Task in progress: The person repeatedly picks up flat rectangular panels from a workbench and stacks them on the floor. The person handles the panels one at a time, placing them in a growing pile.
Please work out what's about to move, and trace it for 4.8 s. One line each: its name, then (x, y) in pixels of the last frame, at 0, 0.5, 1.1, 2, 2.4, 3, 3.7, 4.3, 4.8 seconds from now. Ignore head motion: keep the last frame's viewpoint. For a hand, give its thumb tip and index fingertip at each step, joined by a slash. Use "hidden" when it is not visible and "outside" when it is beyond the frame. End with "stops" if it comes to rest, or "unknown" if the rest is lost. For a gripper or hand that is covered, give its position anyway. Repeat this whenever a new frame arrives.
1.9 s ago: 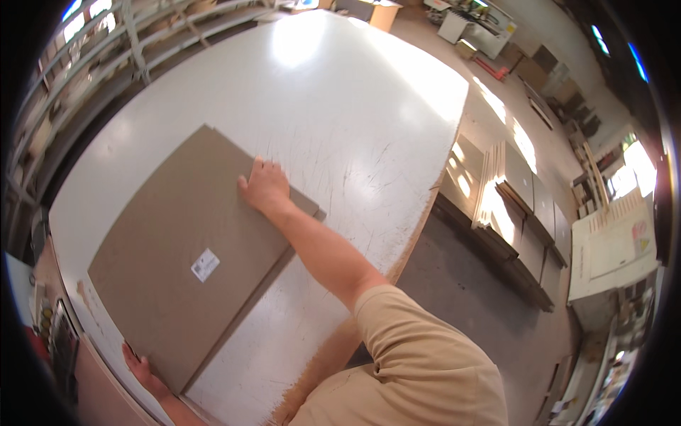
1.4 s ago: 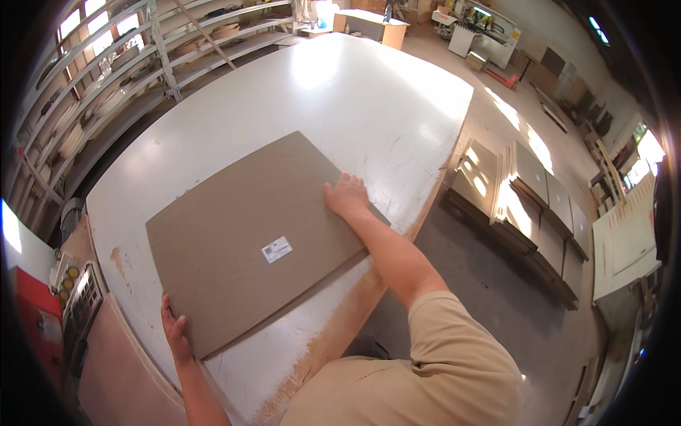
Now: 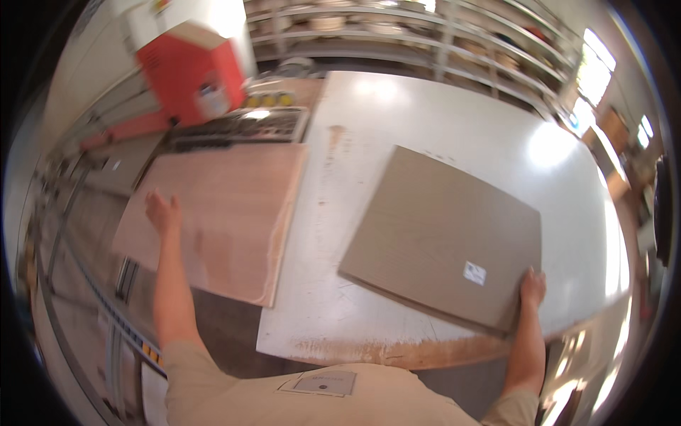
grey-brown wood-grain panel with label: (122, 165) (122, 165) (173, 151) (232, 157) (299, 156) (435, 226) (471, 246) (472, 257) (491, 256)
left hand: (173, 196)/(156, 188) (174, 217)/(156, 214) (200, 186)/(188, 181) (275, 214)/(276, 195) (196, 188)/(179, 182) (293, 205)/(289, 201) (346, 217)/(351, 195) (326, 194)/(335, 189) (454, 229)/(456, 225)
right hand: (529, 272)/(534, 272) (538, 271)/(548, 274) (523, 247)/(536, 234) (305, 183)/(308, 188) (378, 202)/(380, 198) (525, 285)/(526, 273) (526, 286)/(530, 287) (524, 279)/(532, 279) (518, 272)/(532, 268)

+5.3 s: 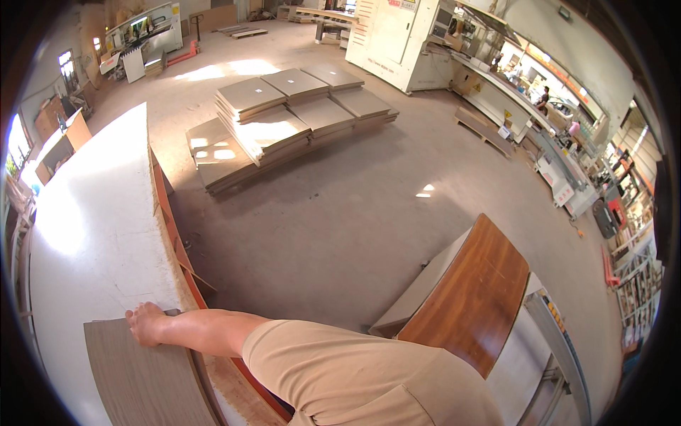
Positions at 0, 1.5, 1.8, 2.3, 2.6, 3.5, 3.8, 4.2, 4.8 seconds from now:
grey-brown wood-grain panel with label: (147, 381) outside outside hidden hidden hidden hidden hidden hidden

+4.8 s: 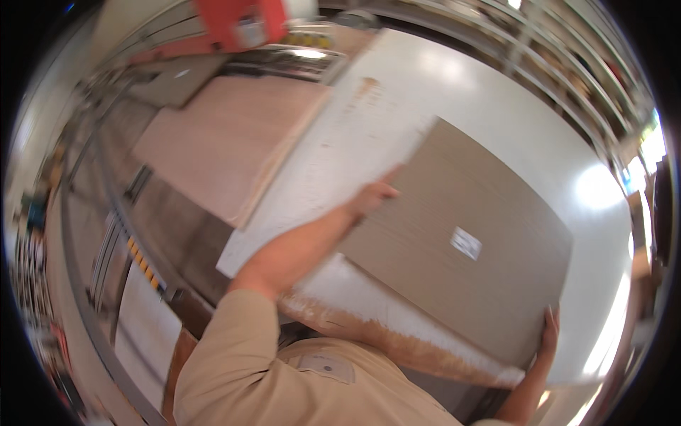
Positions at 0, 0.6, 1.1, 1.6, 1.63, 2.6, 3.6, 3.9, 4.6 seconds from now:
grey-brown wood-grain panel with label: (179, 79) (179, 79) (194, 89) (240, 101) (268, 100) (428, 211) (539, 277) (521, 306) (465, 307)
left hand: (392, 193)/(400, 169) (333, 141)/(327, 125) (253, 131)/(237, 118) (312, 166)/(307, 145) (309, 160)/(304, 140) (312, 175)/(324, 179) (388, 185)/(398, 186) (371, 203)/(381, 194) (398, 380)/(402, 361)
right hand: (548, 309)/(551, 300) (562, 302)/(577, 296) (386, 155)/(388, 139) (358, 121)/(365, 128) (366, 122)/(375, 129) (547, 307)/(552, 305) (549, 308)/(552, 292) (533, 336)/(540, 317) (548, 254)/(541, 249)

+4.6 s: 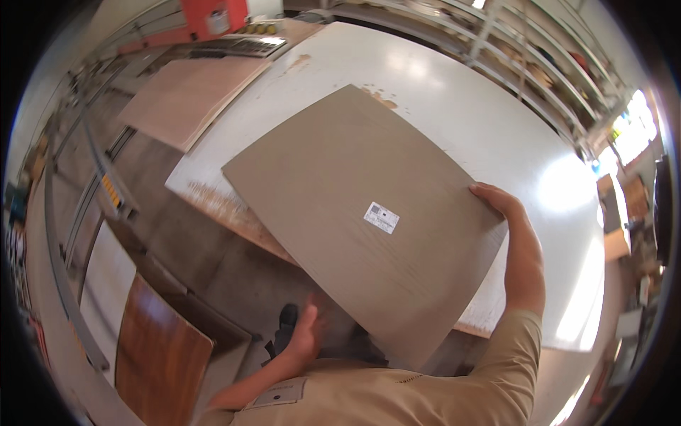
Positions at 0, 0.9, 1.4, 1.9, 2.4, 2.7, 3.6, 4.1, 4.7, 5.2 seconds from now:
grey-brown wood-grain panel with label: (367, 218) (390, 351) (366, 379) (395, 424) hidden hidden hidden hidden hidden hidden
left hand: (306, 302)/(318, 290) (276, 347)/(297, 333) (264, 377)/(280, 365) (272, 399)/(282, 371) outside unknown
right hand: (472, 185)/(469, 188) (474, 340)/(470, 326) (437, 369)/(430, 351) outside/(410, 414) outside unknown

